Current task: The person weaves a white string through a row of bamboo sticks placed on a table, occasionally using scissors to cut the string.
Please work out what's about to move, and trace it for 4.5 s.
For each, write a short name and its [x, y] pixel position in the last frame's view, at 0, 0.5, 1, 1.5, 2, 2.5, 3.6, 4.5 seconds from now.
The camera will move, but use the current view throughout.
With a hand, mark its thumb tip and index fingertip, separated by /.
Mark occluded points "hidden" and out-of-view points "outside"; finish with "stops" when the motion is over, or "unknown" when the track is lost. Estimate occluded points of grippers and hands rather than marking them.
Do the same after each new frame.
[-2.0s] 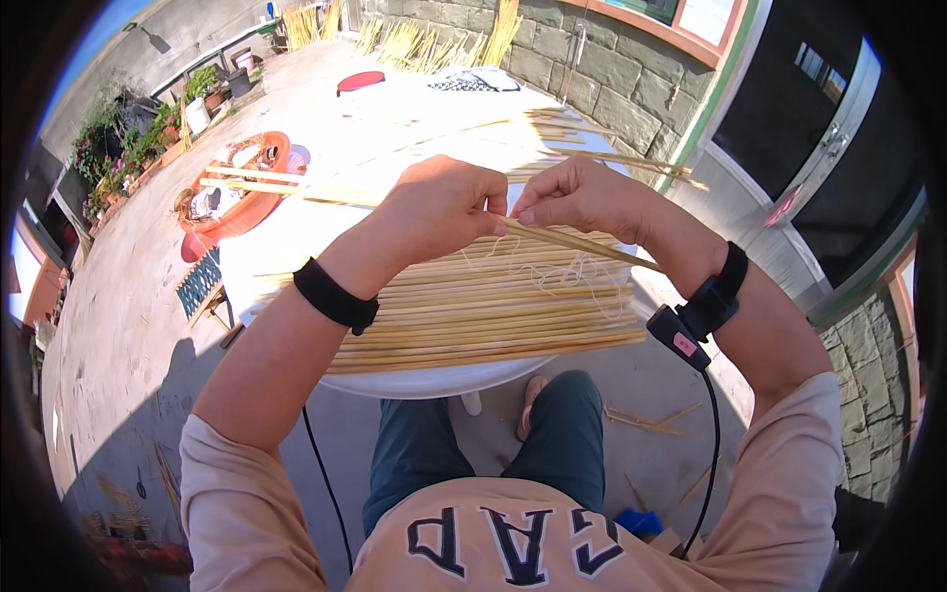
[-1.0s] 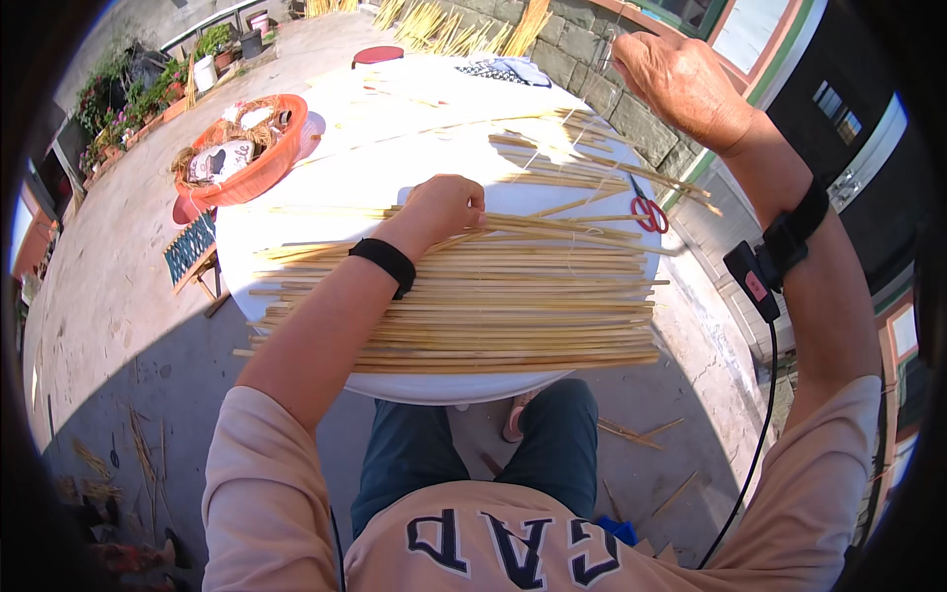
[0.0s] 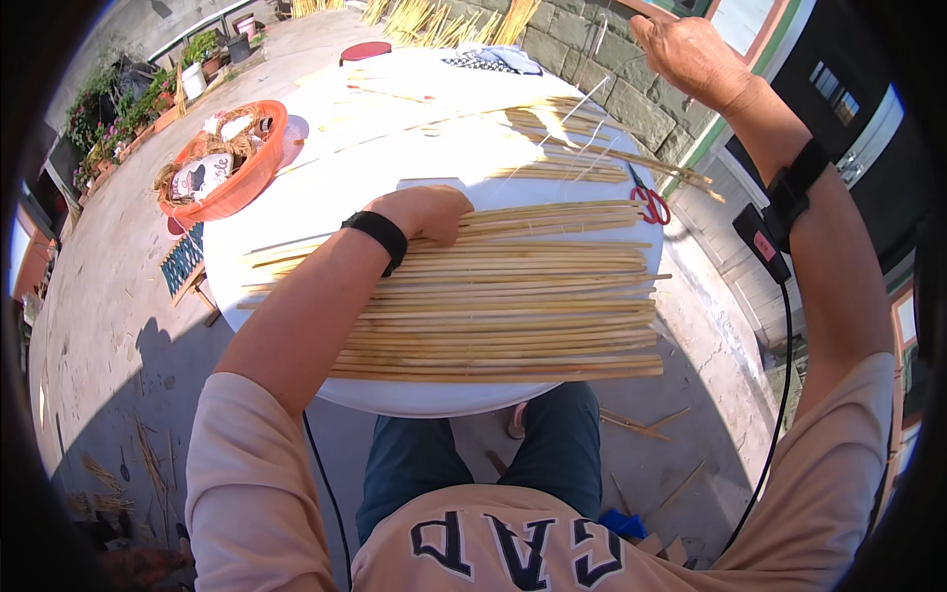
white string: [570, 118] [534, 117] [539, 138] [533, 120] [547, 117] [538, 120] [521, 118] [514, 228]
left hand: [451, 235]/[459, 222] [456, 238]/[473, 207] [452, 229]/[461, 196] [483, 276]/[468, 214] [424, 218]/[446, 214] [481, 262]/[458, 209] [484, 290]/[460, 225] [489, 283]/[449, 218]
right hand: [655, 38]/[651, 31] [578, 10]/[571, 0] [562, 43]/[555, 35] [558, 7]/outside [590, 24]/[585, 22] [564, 1]/[559, 7] [566, 36]/[568, 29] [487, 223]/[486, 211]

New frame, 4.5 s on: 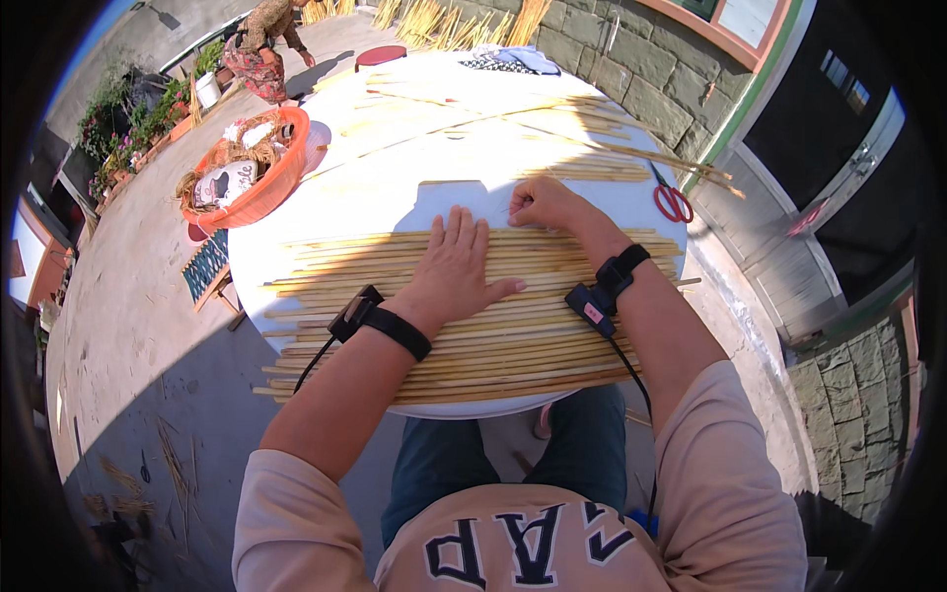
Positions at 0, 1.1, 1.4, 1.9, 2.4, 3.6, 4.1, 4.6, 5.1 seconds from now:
white string: [540, 229] [505, 208] [510, 209] [509, 214] [613, 270] [615, 291] [611, 289] [592, 257] [566, 147]
left hand: [518, 285]/[477, 221] [499, 259]/[476, 224] [485, 247]/[479, 224] [481, 245]/[488, 225] [482, 239]/[479, 219] [498, 274]/[473, 231] [513, 276]/[481, 232] [528, 283]/[492, 238] [527, 282]/[492, 235]
right hand: [513, 225]/[513, 213] [495, 191]/[506, 184] [494, 190]/[505, 185] [498, 190]/[507, 188] [647, 283]/[639, 281] [625, 358]/[618, 355] [643, 230]/[636, 237] [548, 191]/[560, 192] [592, 95]/[590, 108]

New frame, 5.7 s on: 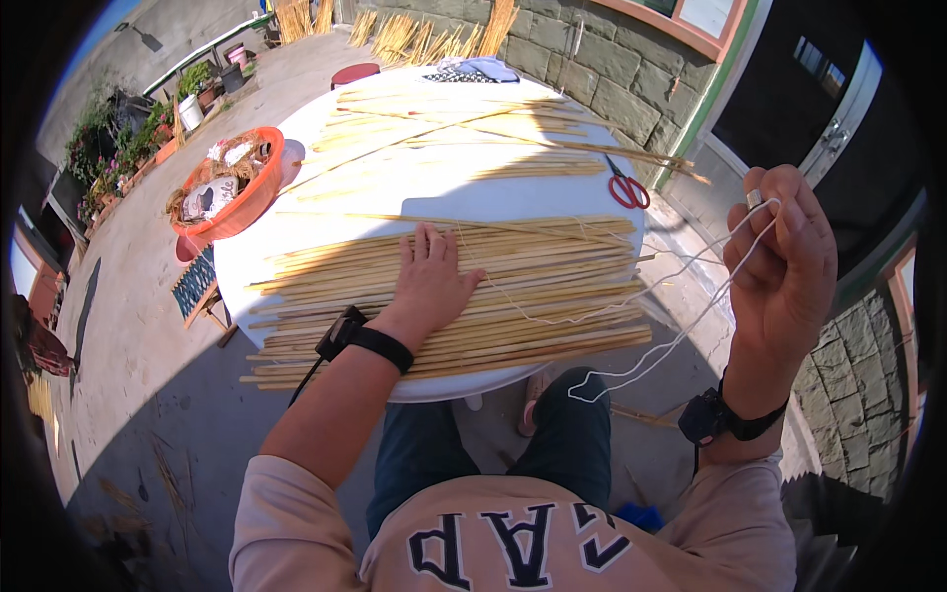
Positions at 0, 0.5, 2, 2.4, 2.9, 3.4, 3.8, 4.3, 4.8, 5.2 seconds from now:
white string: [636, 299] [604, 237] [597, 255] [645, 250] [703, 239] [612, 255] [610, 259] [648, 249] [683, 239] [643, 74]
left hand: [478, 271]/[446, 230] [472, 273]/[439, 231] [451, 255]/[422, 217] unknown
right hand: [796, 198]/[770, 204] [721, 166]/[726, 167] [610, 210]/[611, 211] [682, 207]/[685, 204] [774, 141]/[783, 145] [630, 246]/[638, 239] [625, 244]/[629, 244] [667, 186]/[669, 182] [738, 156]/[740, 154] [696, 5]/[697, 6]

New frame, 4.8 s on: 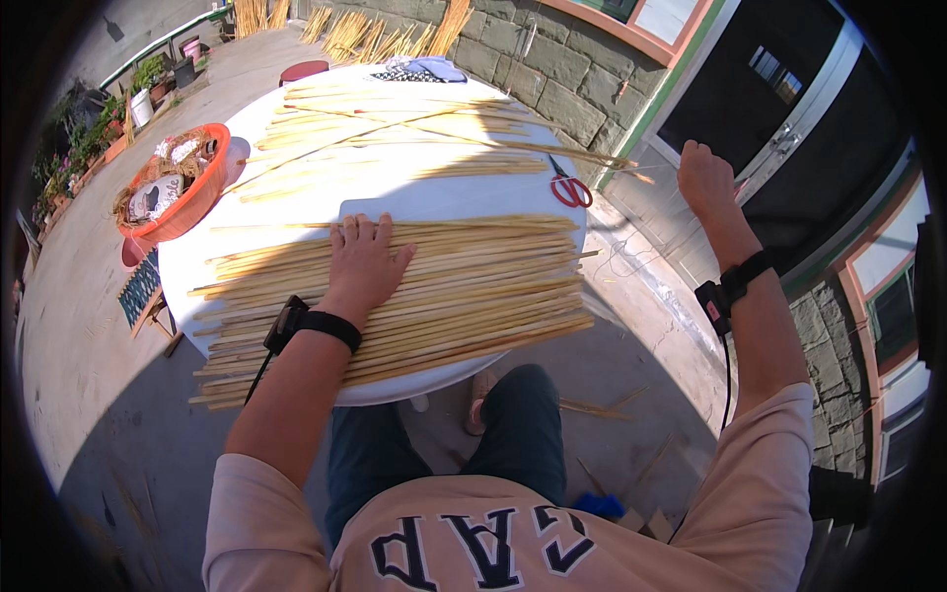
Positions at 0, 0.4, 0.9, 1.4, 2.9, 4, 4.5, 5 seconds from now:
white string: [629, 237] [599, 76] [410, 405] [408, 404] [375, 379] [349, 387] [345, 389] [347, 378]
pair of bamboo sticks: hidden hidden hidden hidden [386, 176] [380, 189] [364, 197] [374, 185]
left hand: [408, 248]/[380, 215] [413, 248]/[384, 212] [405, 245]/[380, 212] [361, 241]/[349, 209] [348, 289]/[331, 239] [349, 201]/[348, 192] [342, 208]/[345, 196] [343, 192]/[343, 185]
right hand: [686, 158]/[689, 155] [661, 12]/[662, 14] [492, 494]/[494, 482] [506, 422]/[483, 398] [510, 404]/[501, 393] [503, 404]/[499, 401] stops

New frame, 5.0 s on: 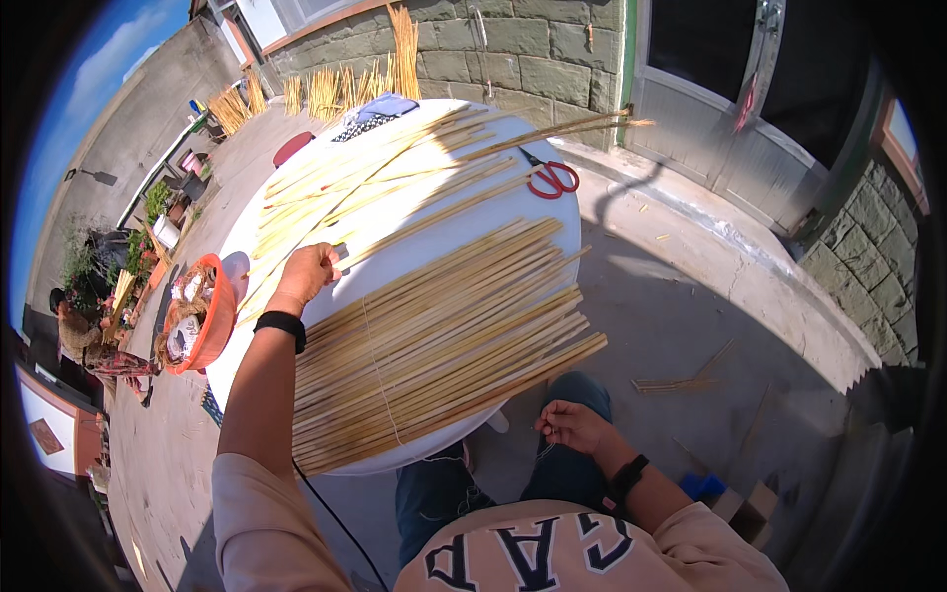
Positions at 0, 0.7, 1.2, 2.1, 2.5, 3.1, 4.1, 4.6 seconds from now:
white string: [397, 432] [543, 485] [531, 487] [527, 483] [532, 481] [478, 459] [449, 460] [458, 472]
pair of bamboo sticks: [352, 259] [475, 467] [483, 477] [476, 472] [469, 473] [476, 453] [470, 469] [442, 459]
left hand: [335, 271]/[332, 265] [399, 477]/[395, 466] [419, 497]/[415, 488] [413, 494]/[412, 485] [408, 492]/[409, 482] [447, 464]/[448, 457] [446, 483]/[445, 478] [410, 475]/[410, 469]
right hand: [550, 416]/[547, 415] [607, 405]/[593, 387] [599, 400]/[588, 394] [600, 392]/[591, 390] [609, 390]/[600, 388] [654, 364]/[644, 362] [617, 379]/[609, 376] [573, 385]/[566, 384]

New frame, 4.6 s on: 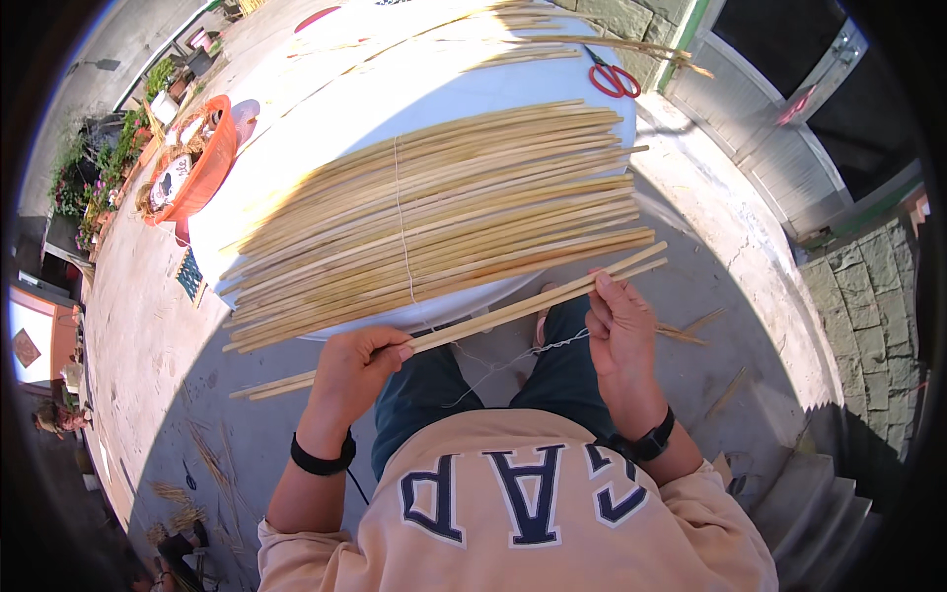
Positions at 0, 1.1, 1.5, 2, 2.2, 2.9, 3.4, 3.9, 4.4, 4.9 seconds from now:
white string: [459, 355] [449, 347] [466, 354] [451, 350] [450, 352] [462, 349] [458, 350] [442, 343] [439, 337] [446, 304]
pair of bamboo sticks: [451, 333] [434, 328] [436, 329] [428, 332] [430, 331] [451, 331] [441, 325] [433, 323] [433, 323] [429, 332]
left hand: [405, 352]/[406, 346] [410, 339]/[408, 335] [422, 332]/[419, 328] [415, 338]/[411, 331] [414, 339]/[410, 330] [427, 342]/[424, 334] [403, 345]/[399, 341] [395, 341]/[393, 339] [394, 338]/[393, 338] [422, 333]/[420, 326]
right hand: [601, 279]/[592, 277] [601, 274]/[594, 276] [613, 270]/[603, 269] [607, 270]/[599, 270] [606, 271]/[598, 269] [613, 272]/[603, 270] [586, 273]/[580, 279] [552, 324]/[536, 316] [532, 354]/[508, 343] [554, 357]/[531, 342]

